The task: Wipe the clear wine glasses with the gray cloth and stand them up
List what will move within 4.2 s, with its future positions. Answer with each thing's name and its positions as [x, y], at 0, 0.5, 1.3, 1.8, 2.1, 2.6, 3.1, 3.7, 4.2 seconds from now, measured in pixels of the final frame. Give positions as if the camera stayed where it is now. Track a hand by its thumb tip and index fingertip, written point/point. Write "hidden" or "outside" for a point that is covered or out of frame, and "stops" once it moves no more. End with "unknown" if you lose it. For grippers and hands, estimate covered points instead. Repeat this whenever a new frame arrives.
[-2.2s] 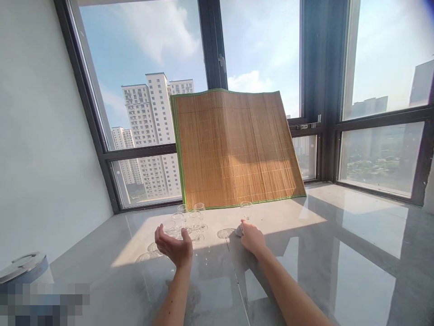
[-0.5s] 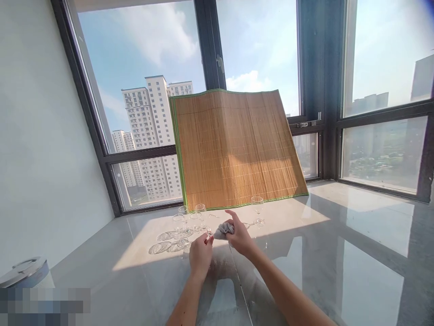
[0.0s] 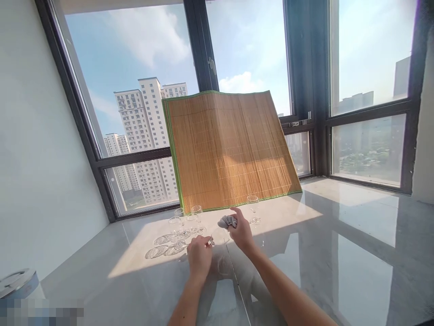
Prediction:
gray cloth: [228, 222] [227, 225] [225, 230] [227, 230] [222, 232] [228, 227] [224, 237] [220, 234] [212, 249]
clear wine glass: [220, 237] [214, 234] [218, 237] [215, 226] [212, 230] [211, 223] [194, 225] [212, 231] hidden
left hand: [208, 244]/[213, 240] [201, 245]/[206, 238] [206, 244]/[212, 240] [212, 238]/[215, 234] [210, 241]/[212, 246] [213, 234]/[213, 240] [207, 231]/[207, 243] [211, 245]/[211, 250] [206, 242]/[209, 241]
right hand: [233, 228]/[230, 210] [230, 229]/[229, 214] [227, 232]/[224, 218] [231, 232]/[230, 217] [225, 234]/[223, 218] [231, 232]/[231, 218] [228, 236]/[222, 221] [227, 239]/[217, 217] [221, 255]/[206, 236]

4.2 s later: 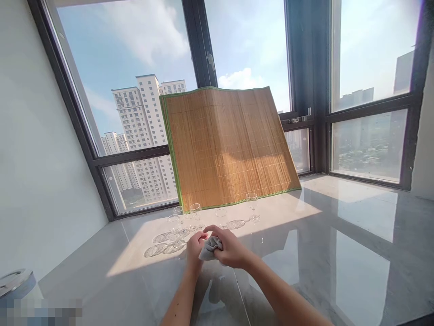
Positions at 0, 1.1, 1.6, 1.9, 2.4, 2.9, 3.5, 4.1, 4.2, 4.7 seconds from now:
gray cloth: [211, 247] [213, 247] [227, 239] [236, 231] [241, 230] [241, 230] [230, 233] [219, 231] [218, 229] [227, 226]
clear wine glass: hidden [222, 219] [241, 214] [251, 212] [256, 212] stops
clear wine glass: [183, 232] [187, 232] [192, 226] [193, 225] [194, 224] [194, 224] [197, 223] [207, 223] [213, 227] [213, 226]
left hand: [205, 240]/[208, 239] [194, 232]/[183, 225] [200, 234]/[191, 227] [200, 233]/[192, 227] [200, 235]/[194, 228] [201, 235]/[194, 229] [202, 236]/[200, 230] [203, 239]/[205, 230] [206, 241]/[211, 238] [204, 238]/[207, 228]
right hand: [220, 253]/[205, 235] [220, 256]/[216, 231] [233, 241]/[234, 224] [240, 236]/[242, 221] [246, 233]/[247, 219] [248, 232]/[248, 218] [239, 241]/[233, 222] [221, 235]/[219, 215] [222, 234]/[220, 213] [230, 229]/[233, 209]

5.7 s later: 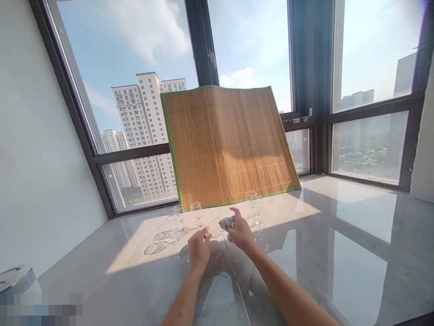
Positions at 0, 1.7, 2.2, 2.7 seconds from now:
gray cloth: [228, 223] [231, 217] [225, 218] [210, 239]
clear wine glass: [216, 229] [211, 220] [218, 222] [212, 226]
left hand: [206, 235]/[209, 227] [212, 232]/[213, 231] [219, 239]/[222, 235] [206, 235]/[206, 238]
right hand: [230, 227]/[229, 210] [227, 216]/[231, 206] [223, 222]/[226, 207] [213, 246]/[208, 230]

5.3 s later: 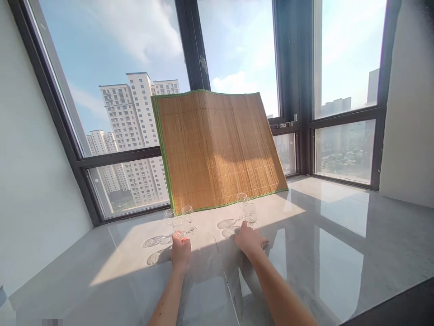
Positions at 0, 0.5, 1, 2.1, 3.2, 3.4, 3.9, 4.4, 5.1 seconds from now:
gray cloth: [237, 234] [241, 232] [239, 236] [232, 246] [214, 233] [223, 228] [213, 234] [222, 227] [223, 237]
clear wine glass: hidden hidden [181, 226] [185, 225] [210, 235] [209, 235] [209, 232] [211, 235] [216, 239]
right hand: [242, 238]/[242, 224] [247, 239]/[246, 228] [244, 241]/[244, 230] [242, 255]/[236, 239] [223, 240]/[216, 220] [228, 235]/[225, 217] [219, 240]/[214, 221] [228, 234]/[224, 218] [231, 243]/[223, 224]

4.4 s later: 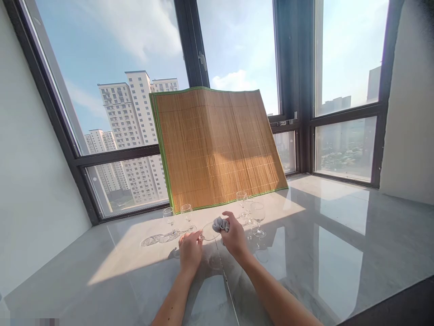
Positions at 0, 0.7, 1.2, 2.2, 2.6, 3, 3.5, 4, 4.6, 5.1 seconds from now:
gray cloth: [221, 225] [222, 235] [220, 229] [221, 229] [222, 226] [216, 236] [222, 226] [221, 225] [207, 249] [211, 242]
clear wine glass: [210, 233] [214, 237] [213, 236] [215, 239] [196, 220] [186, 223] [207, 226] [212, 227] [208, 221] [216, 216]
left hand: [199, 239]/[203, 232] [200, 241]/[209, 236] [201, 238]/[206, 235] [204, 239]/[209, 234] [202, 228]/[203, 240] [201, 227]/[202, 237] [210, 239]/[210, 246] [206, 243]/[211, 236] [190, 237]/[190, 231] [201, 236]/[197, 228]
right hand: [227, 232]/[223, 216] [230, 241]/[223, 222] [221, 229]/[219, 217] [226, 231]/[223, 219] [227, 228]/[229, 213] [219, 237]/[221, 217] [224, 224]/[230, 208] [224, 227]/[227, 209] [216, 254]/[207, 233] [221, 246]/[215, 233]

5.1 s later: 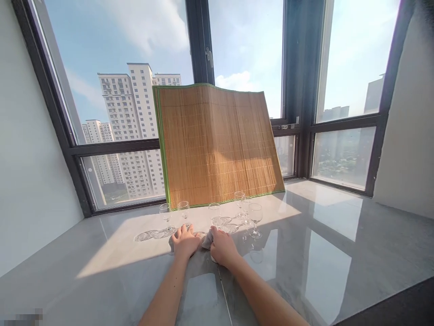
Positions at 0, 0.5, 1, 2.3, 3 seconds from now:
gray cloth: [207, 240] [219, 231] [219, 226] [209, 232] [215, 218]
clear wine glass: [214, 214] [229, 207] [227, 202] stops
clear wine glass: [184, 211] [192, 217] [193, 223] [196, 220] [205, 231]
left hand: [197, 233]/[193, 226] [200, 242]/[201, 235] [195, 236]/[196, 246] [194, 234]/[198, 236] [192, 239]/[199, 238]
right hand: [217, 244]/[211, 231] [227, 233]/[225, 221] [225, 228]/[224, 214] [217, 236]/[211, 219] [221, 224]/[218, 210]

